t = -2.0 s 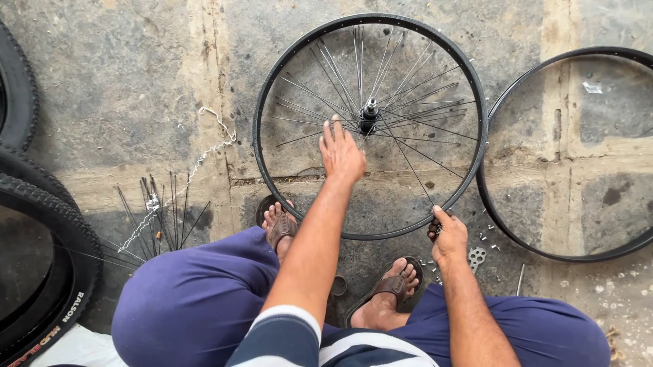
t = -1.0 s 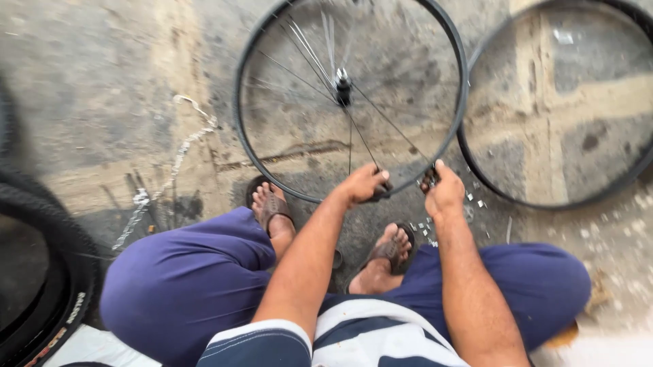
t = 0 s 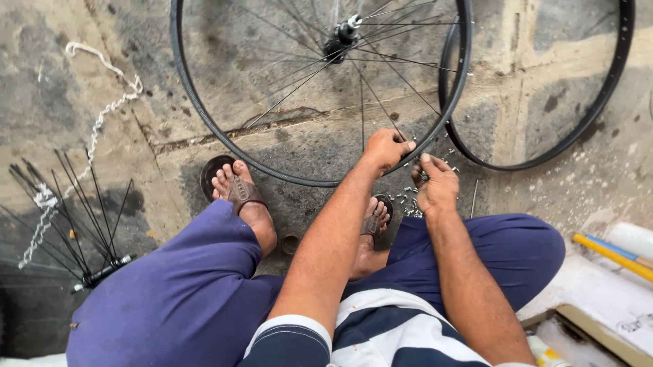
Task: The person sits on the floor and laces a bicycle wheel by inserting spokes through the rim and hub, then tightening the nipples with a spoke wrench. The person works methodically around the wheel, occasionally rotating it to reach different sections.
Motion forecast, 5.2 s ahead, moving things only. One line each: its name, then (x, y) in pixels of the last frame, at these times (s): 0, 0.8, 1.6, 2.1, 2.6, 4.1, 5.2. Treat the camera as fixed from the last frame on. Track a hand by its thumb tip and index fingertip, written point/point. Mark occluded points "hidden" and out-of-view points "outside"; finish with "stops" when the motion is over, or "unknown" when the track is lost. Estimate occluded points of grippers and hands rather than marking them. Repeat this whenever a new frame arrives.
black bicycle wheel with hub and spokes: (324, 44) (325, 32) (321, 31) (319, 28) (313, 23) (321, 24) (320, 26)
left hand: (414, 145)/(406, 146) (411, 138)/(405, 140) (402, 135)/(395, 139) (401, 131)/(395, 136) (399, 113)/(393, 126) (412, 123)/(405, 124) (411, 121)/(405, 125)
right hand: (424, 158)/(425, 157) (423, 146)/(413, 158) (420, 142)/(404, 159) (419, 140)/(404, 156) (409, 134)/(404, 131) (428, 143)/(429, 142) (416, 139)/(420, 134)

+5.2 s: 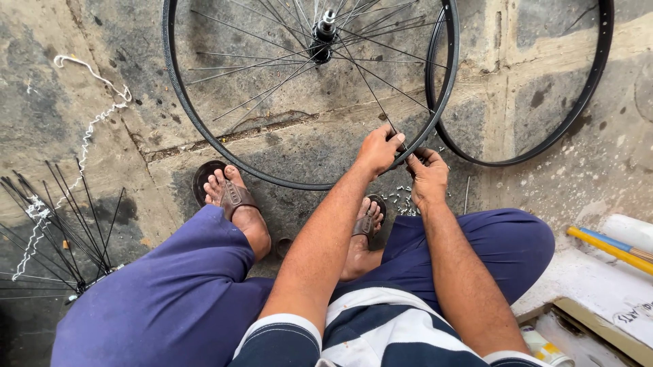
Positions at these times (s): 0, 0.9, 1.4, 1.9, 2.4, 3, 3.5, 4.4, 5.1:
black bicycle wheel with hub and spokes: (313, 49) (321, 48) (323, 49) (323, 50) (323, 50) (319, 53) (323, 45) (318, 44) (274, 84)
left hand: (404, 138)/(398, 140) (401, 139)/(385, 125) (404, 141)/(391, 122) (404, 138)/(390, 119) (401, 143)/(386, 127) (401, 140)/(388, 128) (400, 141)/(389, 122) (298, 82)/(293, 86) (310, 97)/(300, 65)
right hand: (409, 153)/(414, 148) (402, 149)/(402, 141) (401, 152)/(401, 142) (404, 149)/(403, 139) (405, 156)/(404, 145) (405, 157)/(402, 149) (404, 154)/(401, 144) (390, 138)/(396, 147) (368, 160)/(374, 161)

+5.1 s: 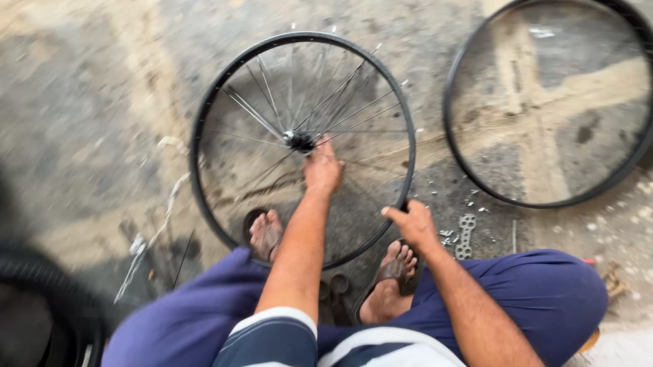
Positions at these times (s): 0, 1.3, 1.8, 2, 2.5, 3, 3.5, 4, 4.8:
black bicycle wheel with hub and spokes: (303, 149) (303, 153) (303, 152) (307, 152) (307, 148) (313, 138) (319, 132) (314, 136) (313, 137)
handful of small silver spoke nipples: hidden hidden hidden hidden hidden (448, 213) (462, 214) (448, 214) hidden
left hand: (336, 157)/(326, 132) (282, 141)/(289, 136) (285, 154)/(271, 163) (338, 190)/(331, 199) (377, 203)/(369, 203) (408, 188)/(411, 192) (420, 179)/(423, 183) (418, 182)/(421, 187) (416, 185)/(419, 190)
right hand: (387, 209)/(396, 210) (368, 210)/(367, 218) (370, 214)/(369, 220) (367, 217)/(368, 222) (391, 202)/(394, 217) (442, 199)/(438, 191) (462, 201)/(465, 197) (443, 200)/(442, 195) (430, 197)/(431, 192)

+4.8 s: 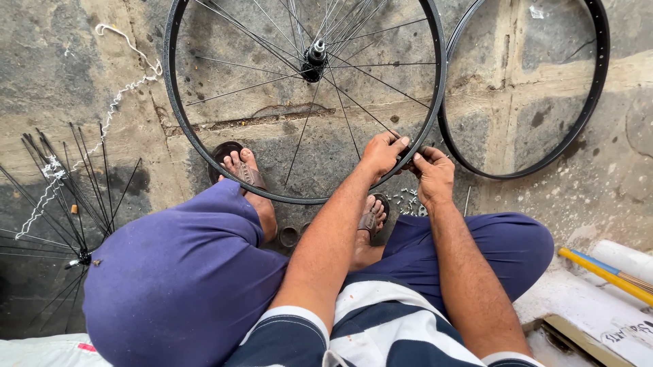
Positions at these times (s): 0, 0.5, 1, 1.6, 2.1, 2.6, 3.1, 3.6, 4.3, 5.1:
left hand: (407, 139)/(406, 144) (405, 138)/(405, 145) (405, 138)/(404, 144) (400, 137)/(398, 145) (405, 141)/(402, 140) (399, 137)/(385, 144) (396, 130)/(384, 139) (398, 130)/(384, 141) (407, 138)/(403, 143) (370, 156)/(368, 156)
right hand: (416, 153)/(416, 148) (414, 152)/(414, 151) (413, 147)/(410, 156) (413, 150)/(411, 153) (410, 150)/(406, 144) (407, 155)/(402, 144) (402, 144)/(397, 137) (404, 147)/(397, 143) (407, 151)/(401, 144) (416, 140)/(412, 135)

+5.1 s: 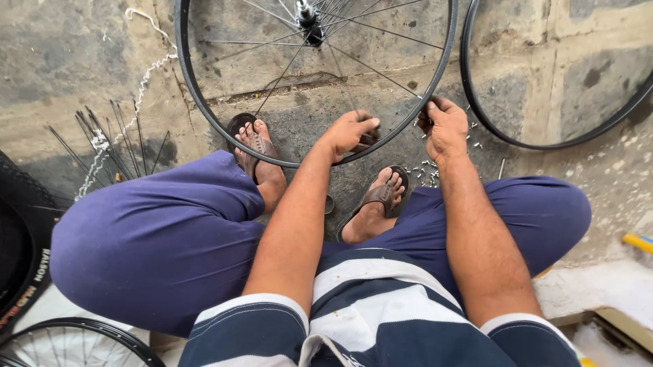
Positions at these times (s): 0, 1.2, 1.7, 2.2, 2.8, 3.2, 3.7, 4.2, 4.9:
left hand: (377, 120)/(378, 122) (420, 100)/(412, 101) (419, 100)/(411, 102) (414, 103)/(406, 102) (411, 105)/(403, 104) (414, 104)/(406, 103) (416, 100)/(402, 89) (410, 100)/(395, 87) (408, 104)/(391, 89)
right hand: (429, 102)/(425, 96) (431, 120)/(435, 113) (427, 119)/(434, 114) (422, 121)/(425, 112) (419, 124)/(421, 118) (422, 120)/(426, 111) (420, 114)/(423, 105) (412, 111)/(416, 102) (420, 112)/(426, 101)

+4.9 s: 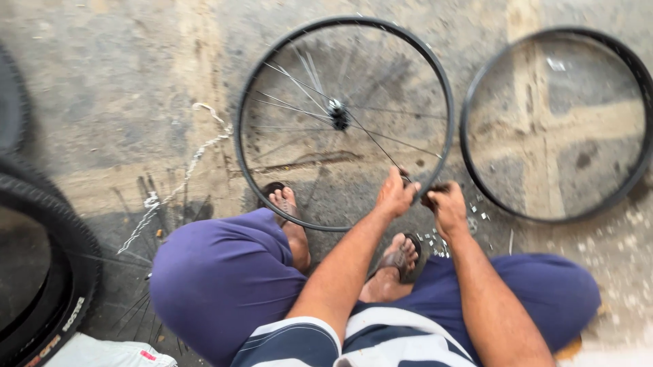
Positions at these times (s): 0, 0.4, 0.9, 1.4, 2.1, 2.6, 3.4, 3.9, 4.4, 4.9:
left hand: (420, 183)/(405, 170) (412, 174)/(396, 176) (419, 192)/(417, 190) (427, 185)/(423, 185) (433, 179)/(429, 179) (431, 181)/(430, 178) (356, 129)/(342, 128) (326, 105)/(327, 101) (315, 118)/(315, 113) (360, 172)/(347, 172)
right hand: (431, 190)/(436, 181) (440, 186)/(432, 181) (434, 185)/(428, 183) (438, 179)/(435, 180) (442, 174)/(440, 174) (441, 176)/(438, 175) (431, 178)/(431, 184) (436, 176)/(431, 182) (435, 176)/(433, 187) (424, 177)/(424, 186)

